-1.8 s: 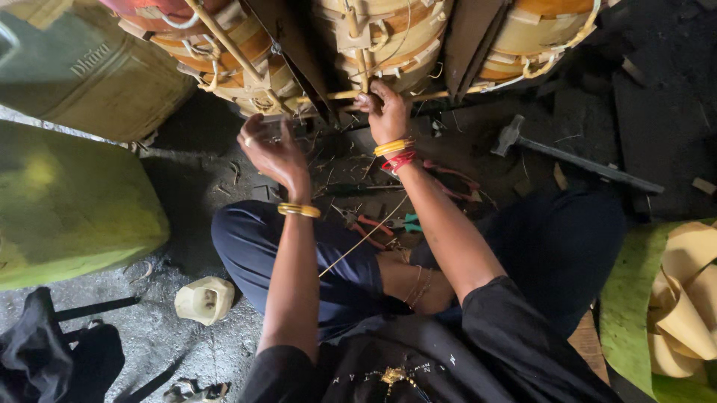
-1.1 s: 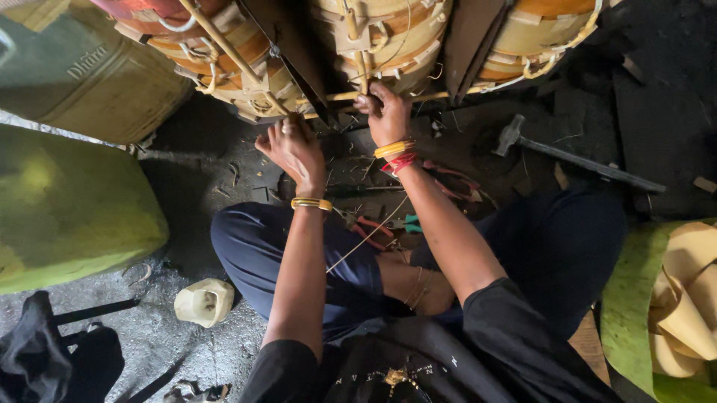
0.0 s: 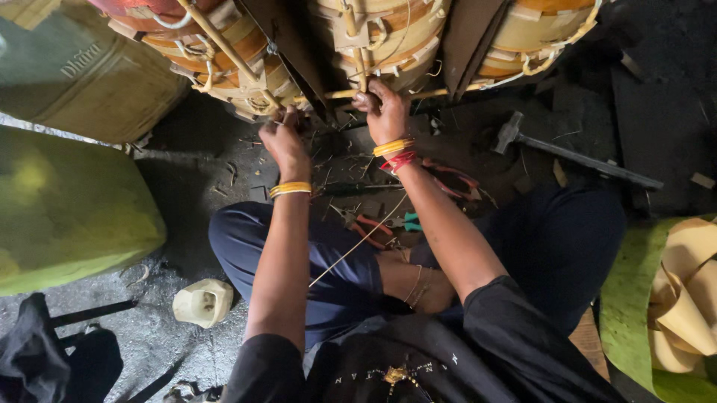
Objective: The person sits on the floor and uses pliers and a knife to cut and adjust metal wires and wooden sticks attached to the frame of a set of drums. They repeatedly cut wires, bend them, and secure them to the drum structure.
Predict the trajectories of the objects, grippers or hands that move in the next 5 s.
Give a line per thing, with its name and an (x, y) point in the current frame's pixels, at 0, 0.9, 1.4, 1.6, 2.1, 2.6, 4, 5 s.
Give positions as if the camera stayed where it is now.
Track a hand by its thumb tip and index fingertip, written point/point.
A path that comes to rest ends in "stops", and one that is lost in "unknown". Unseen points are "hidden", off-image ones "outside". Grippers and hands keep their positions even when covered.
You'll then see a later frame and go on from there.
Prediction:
green-handled pliers: (409, 222) (409, 222) (409, 222) (409, 222) (417, 190) (354, 157) (319, 139) (345, 183)
thick bent metal wire: hidden hidden hidden hidden (355, 107) (336, 95) (337, 94) hidden
left hand: (292, 100)/(290, 101) (289, 108)/(273, 109) unknown
right hand: (358, 89)/(354, 82) (360, 88)/(356, 83) (448, 215)/(438, 189) (459, 238)/(452, 207) (457, 202)/(454, 186) (403, 153)/(403, 148) (355, 149)/(346, 138) (369, 193)/(375, 190)

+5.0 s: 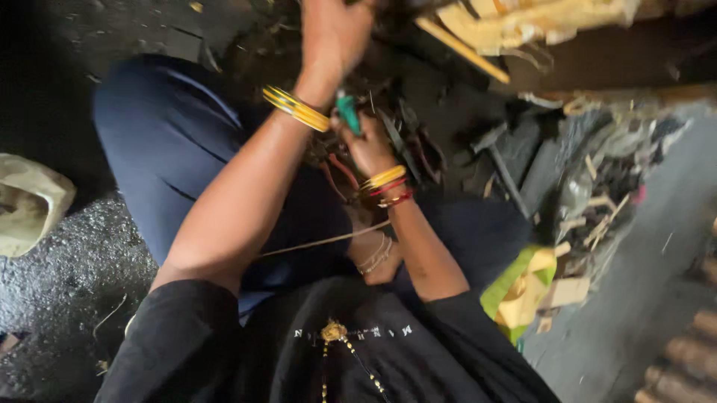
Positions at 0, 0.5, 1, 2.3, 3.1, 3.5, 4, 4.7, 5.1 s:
green-handled pliers: (346, 109) (333, 132) stops
red-handled needle-nose pliers: (335, 170) (335, 170) (337, 166) (388, 146) (393, 30) (389, 27) (390, 20) (408, 45) (416, 39)
right hand: (336, 123)/(340, 122) (384, 166)/(385, 149) (335, 176)/(343, 158) (390, 157)/(386, 164) (397, 44)/(390, 47) (394, 40)/(391, 45) (392, 40)/(393, 54) (408, 68)/(403, 65) (416, 61)/(410, 54)

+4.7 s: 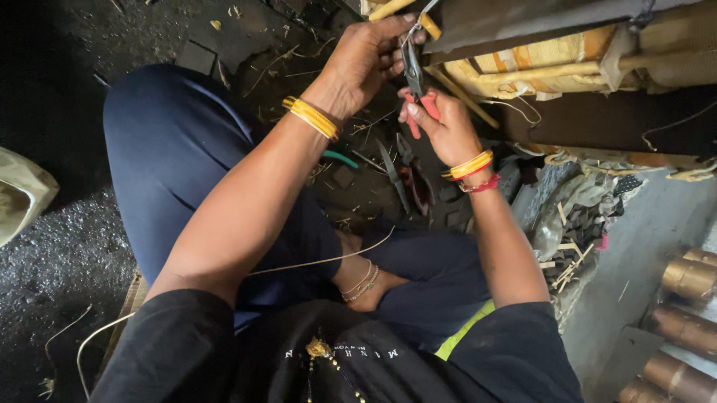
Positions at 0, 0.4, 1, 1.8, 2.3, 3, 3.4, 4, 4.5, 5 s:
red-handled needle-nose pliers: (417, 90) (426, 87) (427, 96) (421, 83) (421, 81) (418, 115) (415, 83) (424, 81) (414, 102) (387, 141)
thick bent metal wire: (418, 25) (420, 23) (418, 28) (418, 21) (422, 18) (418, 22) (427, 8) (426, 7) (424, 14) (409, 6)
left hand: (409, 19)/(416, 29) (411, 21)/(416, 27) (407, 25)/(415, 23) (409, 22)/(413, 25) (411, 28)/(418, 24) (403, 23)/(416, 19) (396, 19)/(416, 22) (408, 19)/(424, 16) (410, 16)/(420, 16) (396, 11)/(402, 7)
right hand: (409, 107)/(404, 103) (417, 102)/(411, 94) (420, 106)/(411, 119) (424, 102)/(439, 79) (424, 97)/(435, 80) (414, 133)/(403, 124) (406, 100)/(401, 99) (418, 90)/(411, 106) (406, 122)/(397, 118) (408, 120)/(412, 109)

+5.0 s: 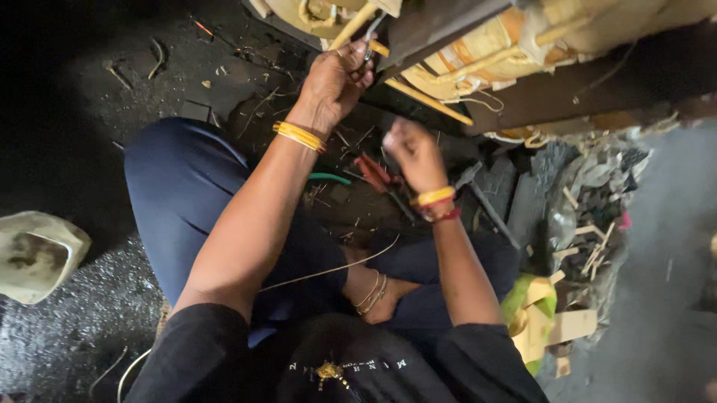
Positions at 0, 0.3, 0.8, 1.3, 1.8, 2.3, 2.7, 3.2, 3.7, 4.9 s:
thick bent metal wire: (371, 39) (358, 38) (359, 35) (345, 19) (350, 23) (359, 22) (367, 20) (360, 31) (361, 32) hidden
left hand: (361, 45)/(366, 41) (352, 41)/(356, 41) (329, 65)/(337, 52) (311, 34)/(322, 32) (322, 54)/(332, 44) (328, 53)/(320, 52) (351, 58)/(361, 41) (342, 79)/(343, 35) (343, 68)/(358, 26) (503, 9)/outside
right hand: (391, 136)/(394, 126) (435, 84)/(430, 78) (415, 76)/(414, 67) (404, 68)/(402, 57) (408, 71)/(405, 62) (417, 71)/(413, 61) (420, 74)/(416, 64) (423, 74)/(418, 66) (429, 74)/(421, 63) (416, 171)/(409, 167)

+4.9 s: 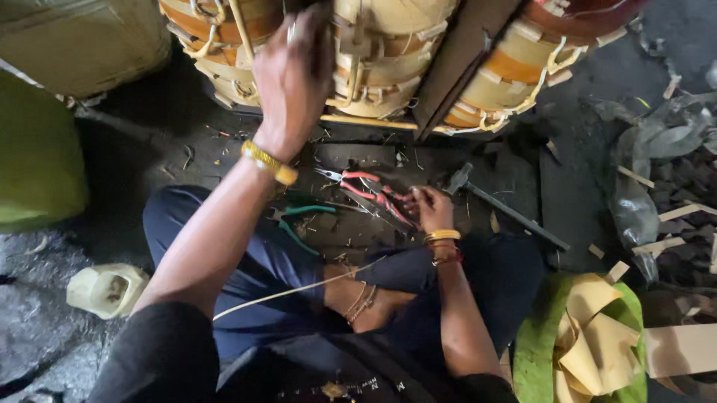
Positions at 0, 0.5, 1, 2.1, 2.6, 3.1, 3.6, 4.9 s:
knife: (383, 214) (383, 214) hidden (386, 33) hidden hidden hidden hidden
long thin pale wire: hidden hidden hidden (366, 81) (374, 72) (382, 67) (380, 63) (368, 63)
left hand: (322, 36)/(319, 22) (347, 143)/(346, 138) (373, 133)/(369, 150) (372, 136)/(380, 114) (377, 135)/(384, 115) (397, 125)/(407, 131) (384, 132)/(377, 118) (381, 128)/(386, 133)
right hand: (417, 191)/(412, 190) (413, 209)/(413, 204) (386, 209)/(393, 209) (423, 33)/(425, 34) (440, 27)/(436, 27) (436, 36)/(437, 33) (435, 51)/(444, 48) (408, 64)/(404, 61)

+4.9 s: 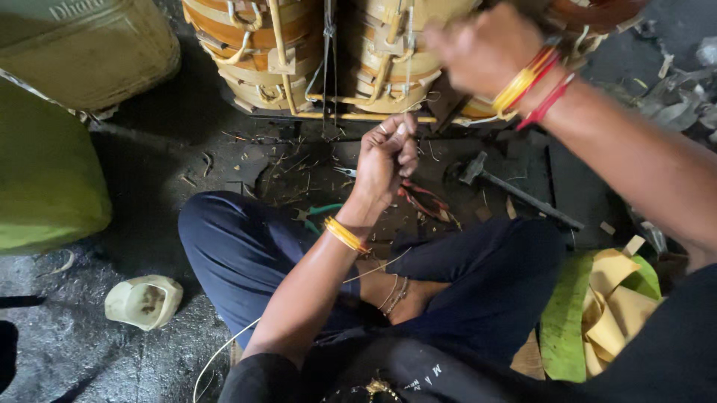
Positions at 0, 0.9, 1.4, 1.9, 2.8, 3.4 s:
green-handled pliers: (315, 215) (315, 215) (315, 215) (315, 215) (363, 179) (410, 143)
knife: hidden hidden hidden (421, 200) (442, 192) hidden
long thin pale wire: (408, 67) (392, 85) (384, 78) (385, 80) (388, 83) (395, 58)
left hand: (407, 126)/(413, 131) (390, 126)/(396, 135) (376, 132)/(384, 143) (370, 110)/(374, 118) (384, 116)/(376, 119) (391, 115)/(382, 118)
right hand: (435, 64)/(430, 62) (429, 105)/(425, 100) (455, 119)/(445, 116) (421, 214)/(421, 206) (314, 216)/(315, 195) (403, 154)/(394, 144)

